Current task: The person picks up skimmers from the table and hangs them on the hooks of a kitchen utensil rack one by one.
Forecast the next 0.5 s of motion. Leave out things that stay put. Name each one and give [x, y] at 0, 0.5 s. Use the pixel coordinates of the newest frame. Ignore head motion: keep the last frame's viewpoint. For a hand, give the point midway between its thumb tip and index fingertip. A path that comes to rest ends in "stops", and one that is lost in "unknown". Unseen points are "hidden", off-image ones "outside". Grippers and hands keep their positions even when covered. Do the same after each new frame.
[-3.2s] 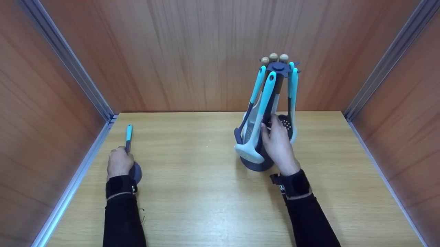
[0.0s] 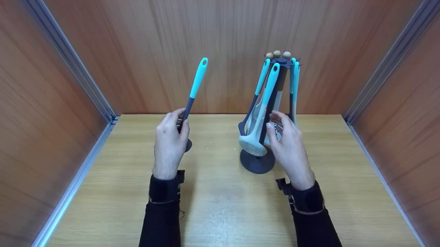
dark skimmer with turquoise handle: [189, 107] [203, 109]
left hand: [183, 116] [196, 120]

